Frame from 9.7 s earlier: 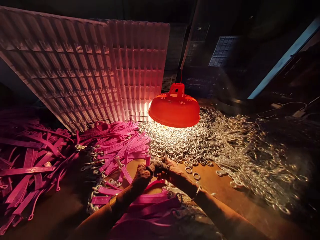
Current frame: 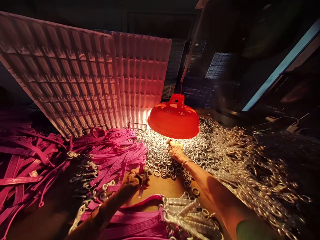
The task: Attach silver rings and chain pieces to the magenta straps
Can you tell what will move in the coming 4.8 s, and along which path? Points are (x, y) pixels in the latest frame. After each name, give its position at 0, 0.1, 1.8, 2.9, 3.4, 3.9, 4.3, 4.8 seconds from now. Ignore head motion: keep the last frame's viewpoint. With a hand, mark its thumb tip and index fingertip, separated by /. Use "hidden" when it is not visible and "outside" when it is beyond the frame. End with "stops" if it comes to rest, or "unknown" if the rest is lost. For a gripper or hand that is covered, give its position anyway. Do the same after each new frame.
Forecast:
magenta strap: (142, 168) (140, 167) (126, 188) (120, 188) (143, 173) (147, 179) (148, 181) (119, 201)
silver chain piece: (142, 183) (140, 181) (159, 176) (155, 178) hidden hidden hidden hidden
silver ring: (169, 142) (169, 142) (161, 173) (156, 176) hidden hidden hidden hidden
left hand: (149, 173)/(148, 173) (148, 170)/(148, 172) (162, 183)/(162, 182) (154, 178)/(152, 184) (150, 161)/(153, 168) (156, 168)/(151, 176) (159, 170)/(150, 177) (165, 184)/(163, 187)
right hand: (171, 148)/(168, 145) (171, 147)/(167, 145) (161, 175)/(158, 175) (160, 179)/(160, 181) (169, 151)/(169, 153) (162, 164)/(160, 165) (163, 165)/(159, 167) (160, 171)/(163, 177)

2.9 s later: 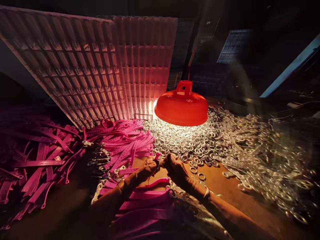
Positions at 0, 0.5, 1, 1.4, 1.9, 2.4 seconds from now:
magenta strap: (131, 171) (151, 158) (155, 163) (156, 165) (131, 180) (155, 209)
left hand: (162, 163)/(160, 168) (158, 147)/(161, 154) (163, 153)/(158, 161) (166, 155)/(158, 162) (172, 167)/(170, 170) (178, 202)/(172, 216)
right hand: (168, 163)/(167, 166) (176, 138)/(176, 140) (169, 151)/(166, 151) (170, 151)/(166, 153) (167, 156)/(170, 162) (179, 222)/(178, 211)

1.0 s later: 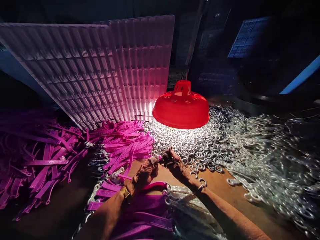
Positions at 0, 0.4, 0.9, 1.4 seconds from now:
magenta strap: (150, 167) (151, 169) (125, 183) (143, 216)
left hand: (159, 157)/(154, 165) (160, 159)/(153, 166) (166, 172)/(165, 175) (166, 212)/(160, 225)
right hand: (166, 154)/(163, 155) (166, 155)/(162, 157) (163, 161)/(166, 166) (166, 232)/(167, 221)

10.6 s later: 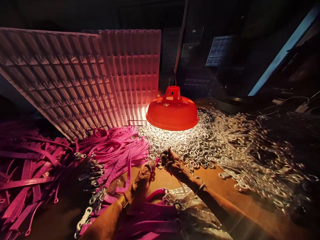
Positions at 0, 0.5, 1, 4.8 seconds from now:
left hand: (155, 165)/(154, 168) (156, 167)/(152, 174) (161, 168)/(159, 175) (152, 181)/(149, 188)
right hand: (163, 154)/(162, 159) (161, 162)/(162, 167) (158, 166)/(159, 167) (160, 172)/(154, 170)

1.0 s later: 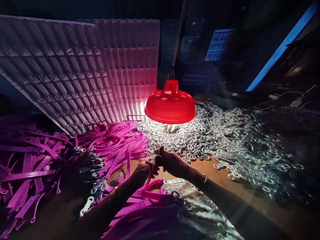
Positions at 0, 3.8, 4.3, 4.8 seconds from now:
magenta strap: hidden (127, 164) (123, 161) (119, 159)
left hand: (160, 159)/(157, 166) (151, 171)/(148, 178) unknown
right hand: (156, 157)/(158, 159) (158, 163)/(153, 161) (161, 131)/(157, 129) (162, 138)/(165, 143)

